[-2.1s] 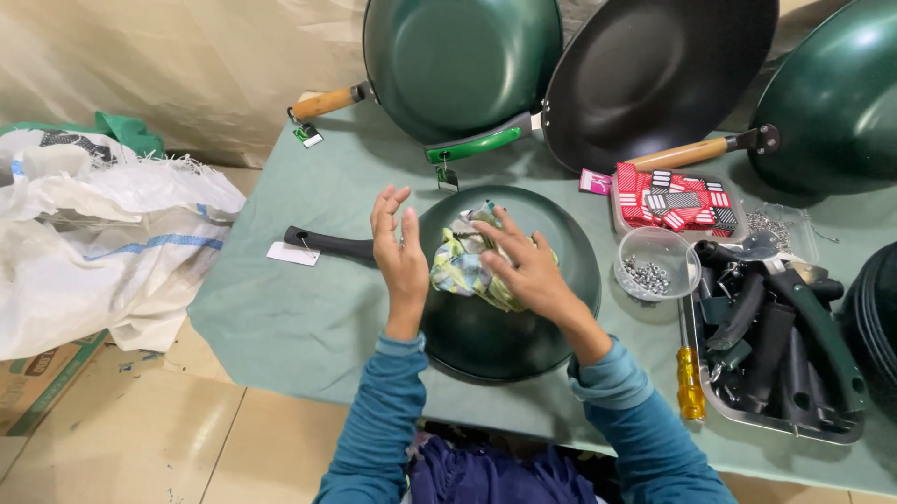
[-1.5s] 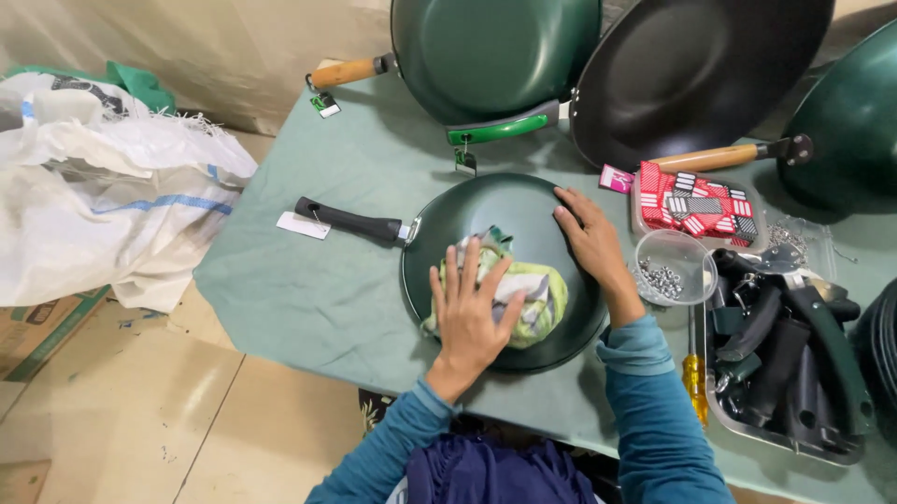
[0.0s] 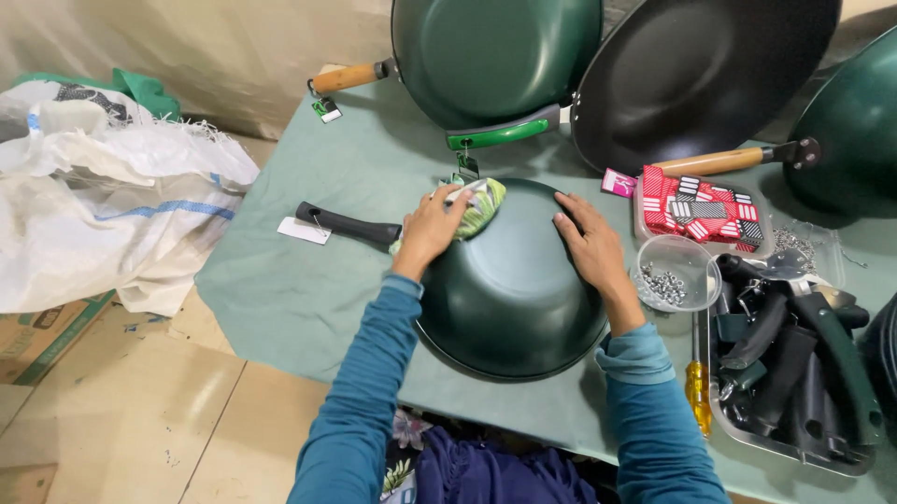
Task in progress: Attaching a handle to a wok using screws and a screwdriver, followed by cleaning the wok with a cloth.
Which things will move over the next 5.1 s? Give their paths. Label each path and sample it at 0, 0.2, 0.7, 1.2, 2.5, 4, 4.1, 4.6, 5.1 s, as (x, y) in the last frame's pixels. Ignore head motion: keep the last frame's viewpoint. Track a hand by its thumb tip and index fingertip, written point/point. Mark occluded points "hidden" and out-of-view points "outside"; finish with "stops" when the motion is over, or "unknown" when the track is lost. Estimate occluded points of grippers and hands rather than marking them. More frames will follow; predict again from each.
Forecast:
green and yellow patterned cloth: (462, 210) (488, 226) (487, 185) (513, 182) (589, 237) (576, 255) (568, 288) (552, 244) (531, 318)
left hand: (471, 193)/(460, 188) (508, 220)/(488, 193) (495, 163)/(483, 171) (540, 169)/(520, 173) (507, 169)/(511, 158) (505, 167)/(504, 175) (505, 167)/(502, 177) (518, 151)/(508, 172) (514, 147)/(507, 168)
right hand: (557, 213)/(556, 194) (559, 212)/(557, 193) (564, 212)/(561, 194) (580, 214)/(585, 181) (571, 259)/(571, 249) (553, 288)/(542, 265) (534, 329)/(528, 302) (510, 263)/(505, 244) (514, 366)/(500, 357)

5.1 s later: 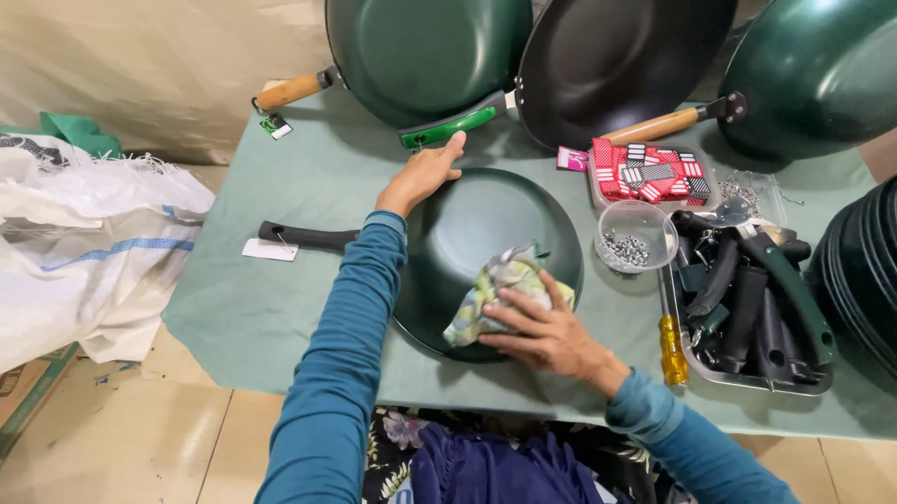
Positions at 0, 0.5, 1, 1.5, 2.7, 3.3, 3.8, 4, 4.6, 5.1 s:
green and yellow patterned cloth: (505, 295) (468, 224) (505, 250) (459, 257) (418, 249) (433, 205) (488, 231) (492, 221) (479, 173) (535, 189)
left hand: (463, 133)/(461, 156) (463, 134)/(460, 159) (466, 137)/(463, 161) (446, 143)/(451, 151) (434, 246)/(417, 218) (447, 191)/(439, 179) (514, 226)/(512, 209) (466, 179)/(474, 155) (420, 180)/(411, 159) (419, 182)/(414, 161)
right hand: (495, 344)/(480, 337) (426, 263)/(417, 251) (489, 302)/(477, 288) (422, 324)/(415, 299) (494, 206)/(497, 183) (516, 196)/(510, 171) (532, 182)/(519, 164) (476, 240)/(479, 193) (449, 186)/(450, 167) (520, 211)/(526, 185)

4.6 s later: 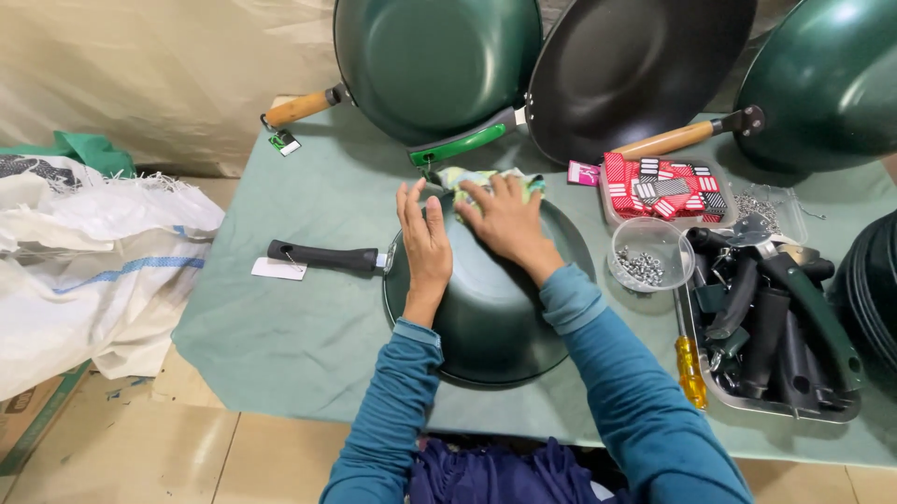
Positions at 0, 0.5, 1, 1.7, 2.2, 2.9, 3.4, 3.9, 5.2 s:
green and yellow patterned cloth: (491, 192) (548, 209) (522, 242) (492, 238) (475, 222) (419, 293) (461, 283) (566, 231) (549, 199)
left hand: (432, 202)/(423, 180) (431, 204)/(425, 182) (430, 204)/(422, 184) (421, 203)/(415, 184) (388, 227)/(399, 209) (339, 269)/(342, 256) (355, 264)/(352, 258) (380, 252)/(329, 256) (373, 266)/(357, 267)
right hand: (460, 206)/(461, 186) (533, 232)/(539, 204) (498, 283)/(498, 247) (471, 285)/(466, 245) (445, 269)/(447, 235) (412, 356)/(386, 332) (433, 343)/(427, 311) (548, 258)/(563, 229) (537, 222)/(547, 198)

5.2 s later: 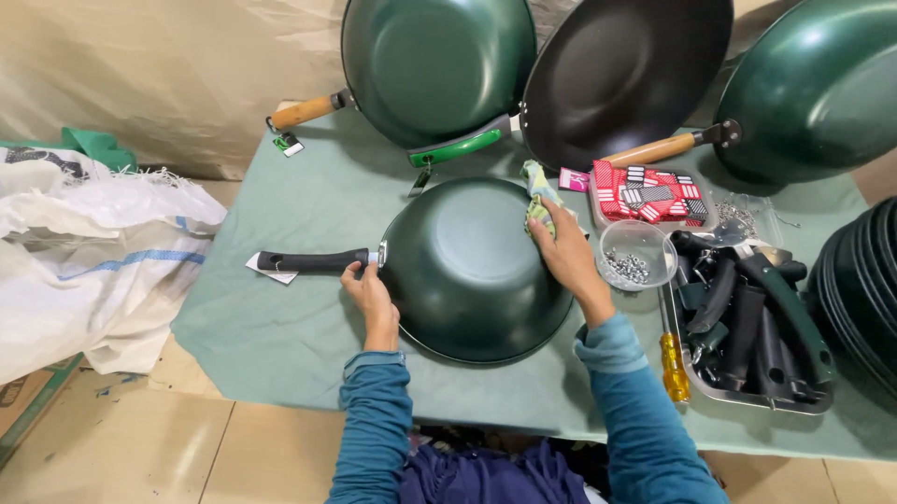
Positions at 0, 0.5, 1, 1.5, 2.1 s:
green and yellow patterned cloth: (541, 200) (569, 288) (621, 329) (669, 350) (669, 350)
left hand: (372, 262)/(356, 262) (376, 262)/(355, 259) (374, 269)/(356, 267) (366, 254)/(375, 257) (361, 248)/(369, 255)
right hand: (530, 218)/(540, 197) (568, 331)/(560, 307) (599, 315)/(603, 295) (552, 196)/(551, 208) (562, 179)/(558, 190)

